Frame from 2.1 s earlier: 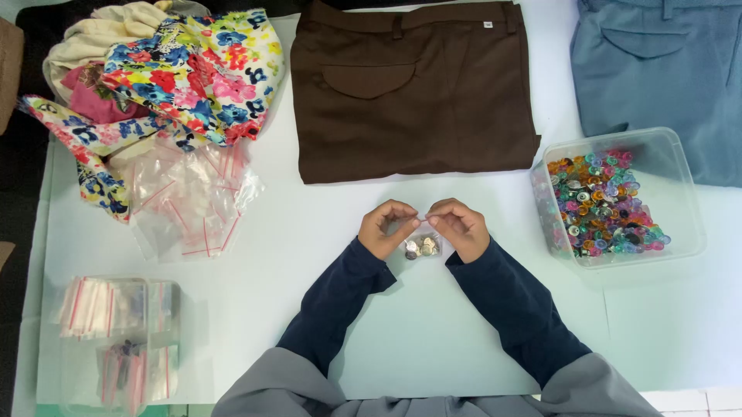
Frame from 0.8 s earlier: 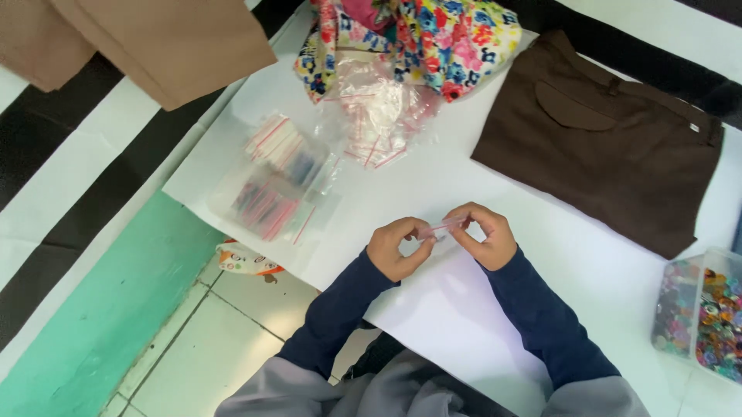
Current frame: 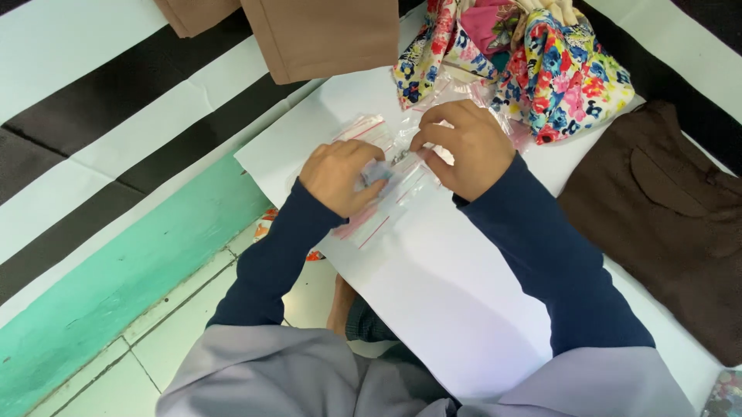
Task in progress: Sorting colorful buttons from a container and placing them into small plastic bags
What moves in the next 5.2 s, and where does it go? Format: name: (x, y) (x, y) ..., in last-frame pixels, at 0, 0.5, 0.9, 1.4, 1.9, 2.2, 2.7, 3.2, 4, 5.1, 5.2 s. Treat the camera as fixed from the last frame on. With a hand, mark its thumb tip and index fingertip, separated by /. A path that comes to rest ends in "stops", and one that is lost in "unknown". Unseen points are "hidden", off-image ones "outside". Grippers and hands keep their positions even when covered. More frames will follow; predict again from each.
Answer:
small zip bag of metallic buttons: (400, 166) (389, 166) (384, 162) (382, 166) (376, 178) (375, 175) (375, 172) (376, 173) (380, 168) stops
left hand: (383, 184)/(382, 158) (370, 170)/(367, 114) (367, 158)/(362, 149) (363, 150)/(363, 138) (358, 163)/(360, 150) (360, 164)/(358, 149) (362, 160)/(361, 144) (368, 161)/(362, 142) (418, 245)/(424, 222) (513, 282)/(529, 256) (540, 301)/(561, 275)
right hand: (422, 149)/(422, 149) (404, 145)/(403, 142) (411, 139)/(405, 135) (389, 151)/(384, 148) (398, 198)/(387, 173) (397, 171)/(398, 173) (399, 159)/(392, 163) (401, 161)/(392, 164) (420, 195)/(420, 182) (535, 284)/(537, 267) (561, 304)/(567, 288)

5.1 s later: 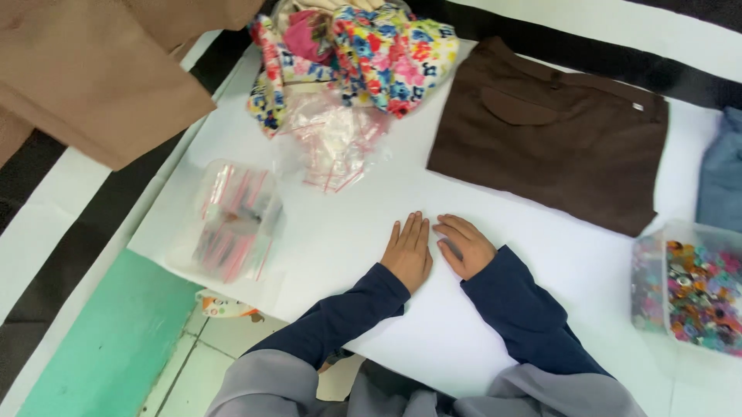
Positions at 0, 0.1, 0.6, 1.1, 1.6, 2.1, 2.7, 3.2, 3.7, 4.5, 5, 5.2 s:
left hand: (425, 249)/(427, 220) (453, 256)/(459, 225) (601, 299)/(624, 278) (684, 305)/(715, 257) (664, 282)/(679, 260) (724, 281)/outside (652, 289)/(679, 257) (686, 270)/(700, 259) (723, 312)/(724, 269) (670, 279)/(682, 266) (721, 278)/(714, 256) (710, 278)/(706, 262)
right hand: (439, 243)/(434, 227) (469, 250)/(467, 234) (646, 299)/(651, 292) (708, 287)/outside (682, 298)/(716, 268) outside (674, 318)/(723, 267) (717, 292)/(733, 281) outside (698, 299)/(713, 278) outside outside

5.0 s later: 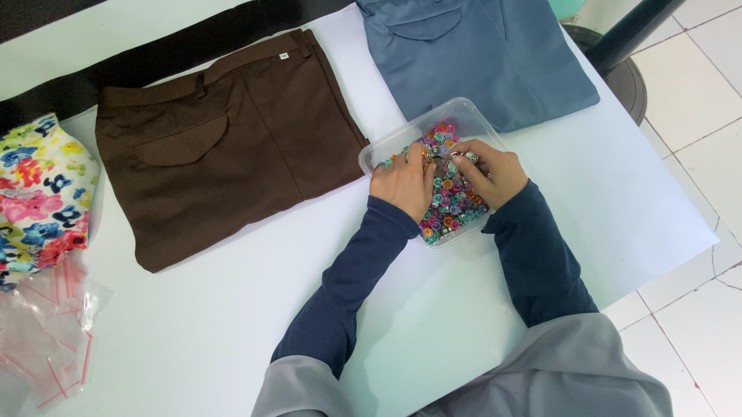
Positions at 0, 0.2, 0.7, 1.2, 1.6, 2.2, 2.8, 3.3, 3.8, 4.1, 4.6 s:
left hand: (434, 167)/(417, 153) (432, 169)/(421, 158) (446, 196)/(425, 156) (423, 186)/(421, 169) (429, 161)/(420, 150) (443, 197)/(431, 167) (426, 171)/(430, 154) (442, 186)/(433, 163) (431, 191)/(432, 176) (428, 188)/(429, 178) (432, 178)/(429, 172)
right hand: (459, 158)/(453, 152) (461, 154)/(452, 151) (463, 157)/(449, 144) (444, 196)/(437, 160) (454, 164)/(449, 152) (443, 207)/(439, 157) (455, 166)/(452, 157) (462, 164)/(450, 142) (449, 190)/(448, 172) (458, 174)/(450, 170) (464, 162)/(453, 157)

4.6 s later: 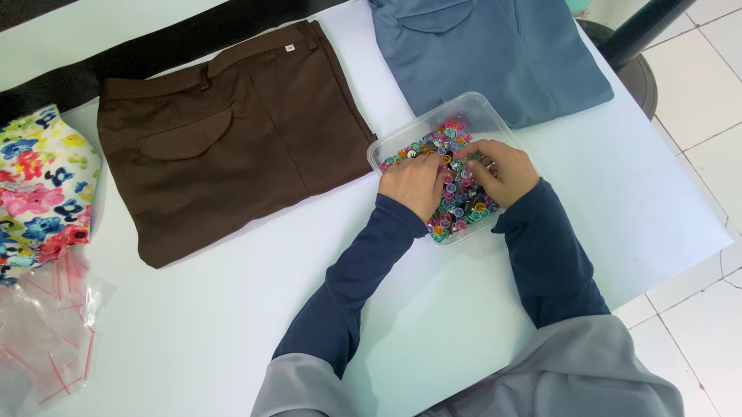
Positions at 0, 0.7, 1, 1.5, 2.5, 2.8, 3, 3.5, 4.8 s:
left hand: (440, 175)/(437, 169) (459, 196)/(449, 157) (434, 185)/(434, 149) (443, 196)/(434, 167) (439, 189)/(436, 176) (439, 174)/(436, 155) (444, 177)/(439, 143) (436, 187)/(434, 179) (344, 249)/(340, 243)
right hand: (473, 159)/(463, 154) (448, 190)/(446, 164) (461, 161)/(459, 156) (464, 152)/(460, 167) (462, 174)/(460, 159) (471, 156)/(460, 144) (474, 158)/(462, 145) (460, 184)/(459, 170) (352, 284)/(341, 274)

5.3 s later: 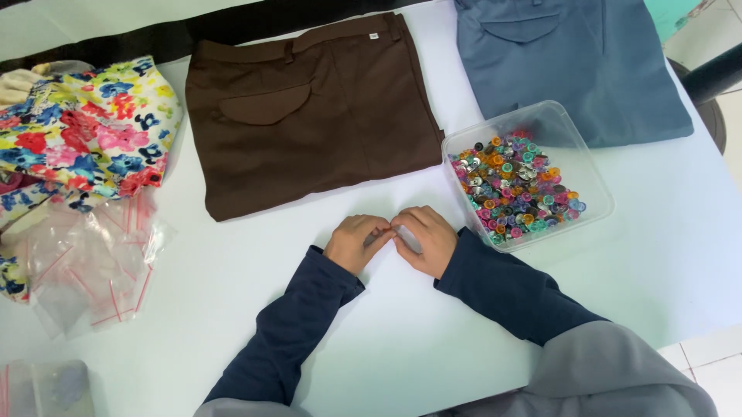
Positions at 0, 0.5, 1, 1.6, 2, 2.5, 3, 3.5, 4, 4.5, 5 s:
orange button: (393, 228) (391, 224) (386, 224) (384, 218) stops
left hand: (392, 233)/(388, 229) (388, 231)/(387, 224) (384, 230)/(379, 221) (379, 225)/(379, 216) (380, 226)/(377, 216) (382, 229)/(372, 200) (445, 224)/(448, 208) (482, 183)/(480, 161) (487, 177)/(484, 170) (501, 160)/(495, 152) (505, 161)/(503, 145)
right hand: (395, 237)/(392, 224) (394, 233)/(389, 221) (396, 236)/(387, 219) (398, 239)/(387, 219) (397, 239)/(387, 218) (401, 236)/(391, 219) (464, 220)/(465, 209) (494, 190)/(481, 160) (498, 180)/(494, 161) (523, 149)/(513, 144) (528, 144)/(520, 150)

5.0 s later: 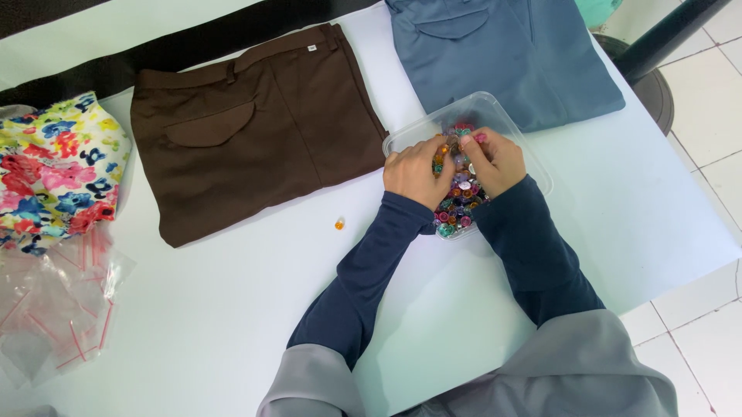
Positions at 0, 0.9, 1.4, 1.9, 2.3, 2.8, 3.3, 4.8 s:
orange button: (444, 148) (451, 145) (440, 165) (326, 242) (321, 232) (324, 230) stops
left hand: (446, 156)/(442, 141) (451, 152)/(454, 137) (436, 167)/(433, 163) (326, 247)/(321, 244) (321, 241)/(316, 228) (323, 238)/(317, 228) (322, 240)/(319, 229) (428, 184)/(427, 171)
right hand: (466, 137)/(461, 144) (458, 138)/(457, 134) (444, 161)/(440, 151) (346, 261)/(336, 251) (332, 232)/(330, 223) (336, 231)/(330, 221) (338, 230)/(330, 221) (444, 187)/(436, 172)

